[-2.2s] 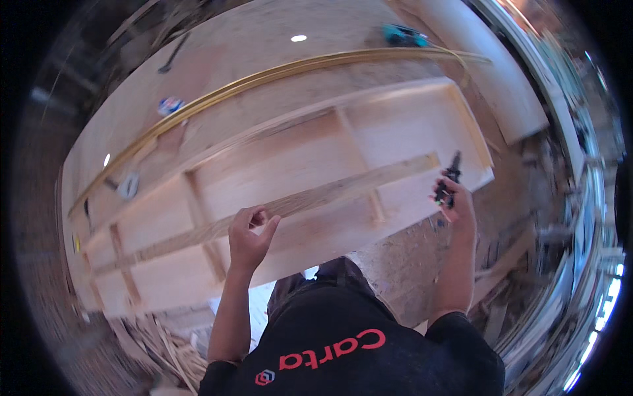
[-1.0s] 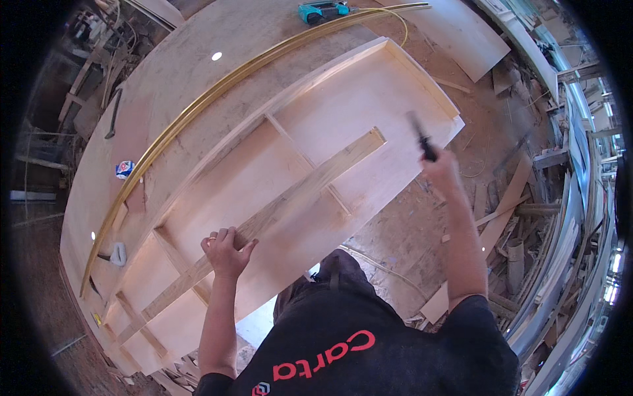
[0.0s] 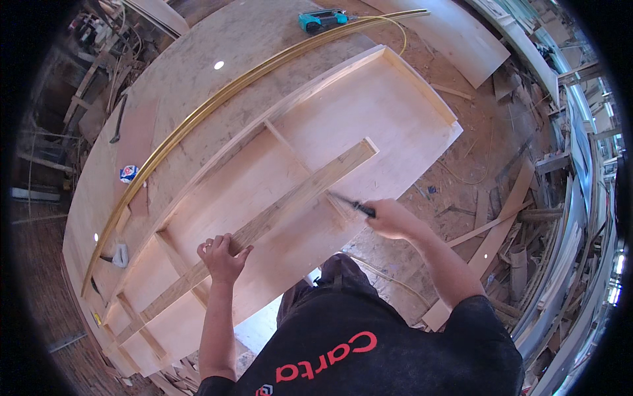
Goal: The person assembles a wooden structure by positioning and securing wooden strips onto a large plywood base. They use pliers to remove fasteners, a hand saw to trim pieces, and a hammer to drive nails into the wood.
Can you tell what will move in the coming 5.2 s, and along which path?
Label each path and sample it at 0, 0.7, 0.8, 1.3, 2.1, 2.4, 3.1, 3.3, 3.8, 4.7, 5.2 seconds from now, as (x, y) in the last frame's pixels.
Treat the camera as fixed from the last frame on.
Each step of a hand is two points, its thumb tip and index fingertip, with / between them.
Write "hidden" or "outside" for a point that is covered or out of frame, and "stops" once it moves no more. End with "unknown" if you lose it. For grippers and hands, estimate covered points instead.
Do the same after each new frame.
black pliers: (360, 207) (419, 164) (442, 155) (375, 190) (332, 202) (283, 242) (334, 227) (269, 272) (267, 251) (259, 254) (252, 266)
long wooden strip: (262, 224) (269, 218) (268, 219) (260, 221) (205, 264) (205, 264) (205, 263) (209, 262) (209, 263) (205, 264) (201, 265)
left hand: (250, 249)/(231, 238) (255, 246)/(238, 232) (255, 246)/(237, 232) (252, 244)/(234, 230) (270, 300)/(246, 259) outside (179, 270)/(182, 276) (183, 267)/(187, 275) (182, 268)/(187, 277) (176, 270)/(182, 279) (172, 273)/(178, 282)
right hand: (369, 217)/(368, 210) (415, 169)/(415, 173) (434, 152)/(430, 156) (383, 193)/(387, 193) (333, 217)/(334, 216) (290, 258)/(295, 254) (324, 234)/(328, 229) (270, 282)/(265, 274) (274, 261)/(272, 248) (266, 269)/(266, 255) (256, 286)/(251, 274)

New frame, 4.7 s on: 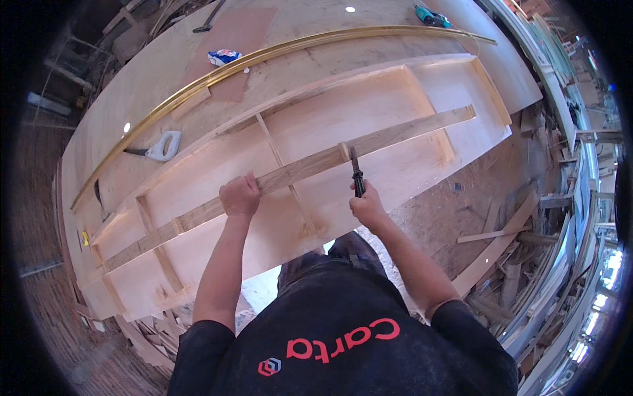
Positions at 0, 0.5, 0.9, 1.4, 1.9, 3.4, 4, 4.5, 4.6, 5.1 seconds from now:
black pliers: (357, 175) (358, 181) (317, 215) (399, 184) (374, 128) (312, 82) stops
long wooden strip: (277, 179) (271, 180) (268, 181) (271, 182) (269, 190) (272, 205) (279, 207) stops
long gold trim strips: (252, 59) (252, 59) (252, 59) (252, 59) (252, 59) (229, 34) (233, 33) (249, 35) stops
left hand: (252, 172)/(249, 187) (243, 175)/(241, 190) (245, 174)/(243, 189) (252, 173)/(250, 188) (246, 175)/(244, 190) (253, 180)/(247, 191) (254, 184)/(247, 192) (257, 184)/(249, 192) (258, 185)/(250, 190) (260, 177)/(251, 186)
right hand: (363, 191)/(364, 178) (356, 202)/(353, 189) (327, 224)/(322, 210) (393, 187)/(392, 190) (380, 147)/(377, 129) (285, 30)/(275, 22) (284, 31)/(277, 23) (282, 26)/(281, 21) (255, 25)/(252, 20) (209, 30)/(210, 25)

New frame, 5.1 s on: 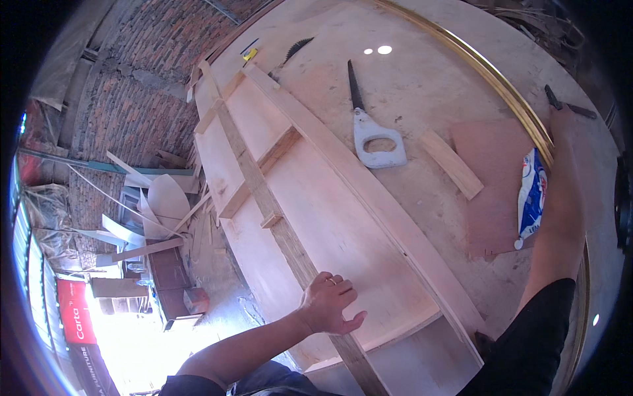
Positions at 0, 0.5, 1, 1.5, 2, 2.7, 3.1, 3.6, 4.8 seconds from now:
long wooden strip: (336, 332) (341, 341) (355, 319) (360, 311) (364, 298) (356, 303) (372, 320) (372, 320) (412, 360)
hammer: (568, 106) (551, 95) hidden outside outside outside outside outside outside
left hand: (362, 311)/(348, 303) (358, 313)/(349, 302) (370, 304)/(360, 294) (337, 319)/(350, 290) (335, 301)/(352, 273) (324, 294)/(350, 281) (302, 329)/(311, 316) (371, 390)/(389, 392) (414, 368)/(434, 361)
right hand: (550, 104)/(555, 100) (543, 92)/(548, 93) unknown

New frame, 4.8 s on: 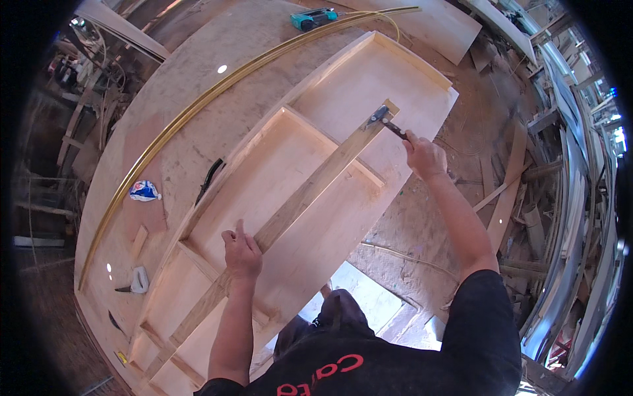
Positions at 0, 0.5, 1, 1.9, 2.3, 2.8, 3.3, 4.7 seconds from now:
hammer: (404, 137) (374, 158) (397, 132) (418, 127) (410, 139) (358, 199) (343, 222) (348, 214)
right hand: (398, 146)/(400, 138) (387, 158)/(387, 148) (399, 141)/(401, 134) (414, 135)/(416, 129) (415, 147)/(416, 139) (372, 203)/(371, 192) (356, 206)/(358, 198) (391, 108)/(399, 111)

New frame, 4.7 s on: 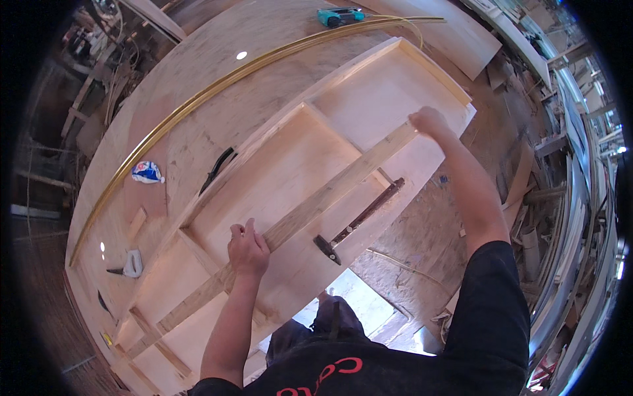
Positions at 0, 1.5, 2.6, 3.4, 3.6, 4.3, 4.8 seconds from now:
long wooden strip: (277, 235) (261, 237) (248, 261) (215, 255) stops
hammer: (354, 224) (354, 224) (354, 224) (354, 224) (354, 224) (353, 215) (230, 339)
small wooden block: hidden hidden (439, 92) (336, 241) (324, 301) outside outside
left hand: (255, 235)/(250, 221) (242, 212)/(237, 205) (369, 137)/(361, 135) (299, 233)/(327, 215) (302, 279)/(315, 264) outside/(249, 390) (214, 389)/(207, 389)
right hand: (408, 117)/(416, 121) (393, 135)/(400, 135) (418, 87)/(431, 99) (342, 231)/(325, 225) (326, 286)/(306, 275) (351, 220)/(324, 203) (241, 326)/(215, 314)

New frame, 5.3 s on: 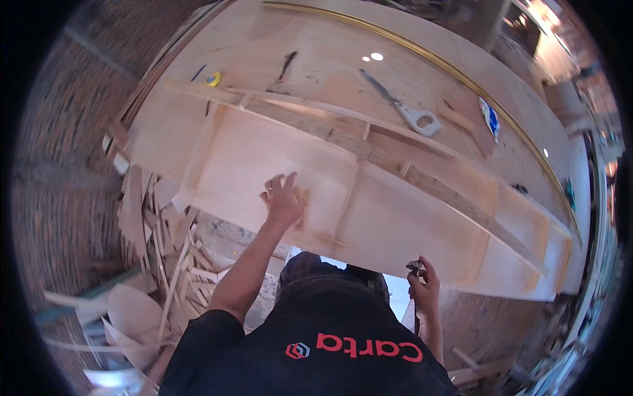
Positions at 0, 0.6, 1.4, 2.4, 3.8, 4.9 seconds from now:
long wooden strip: (401, 168) (396, 170) (367, 191) (365, 190) (371, 192) (378, 192)
hammer: (416, 292) (387, 318) (398, 248) (413, 250) (385, 223) (337, 230)
left hand: (299, 197)/(291, 173) (310, 150)/(317, 127) (318, 165)/(304, 165) (320, 161)/(308, 167) (324, 161)/(312, 167) (332, 164)/(319, 169)
right hand: (410, 277)/(420, 256) (389, 302)/(406, 286) (403, 242)/(392, 243) (406, 239)/(406, 238) (380, 234)/(386, 230) (348, 237)/(355, 231)

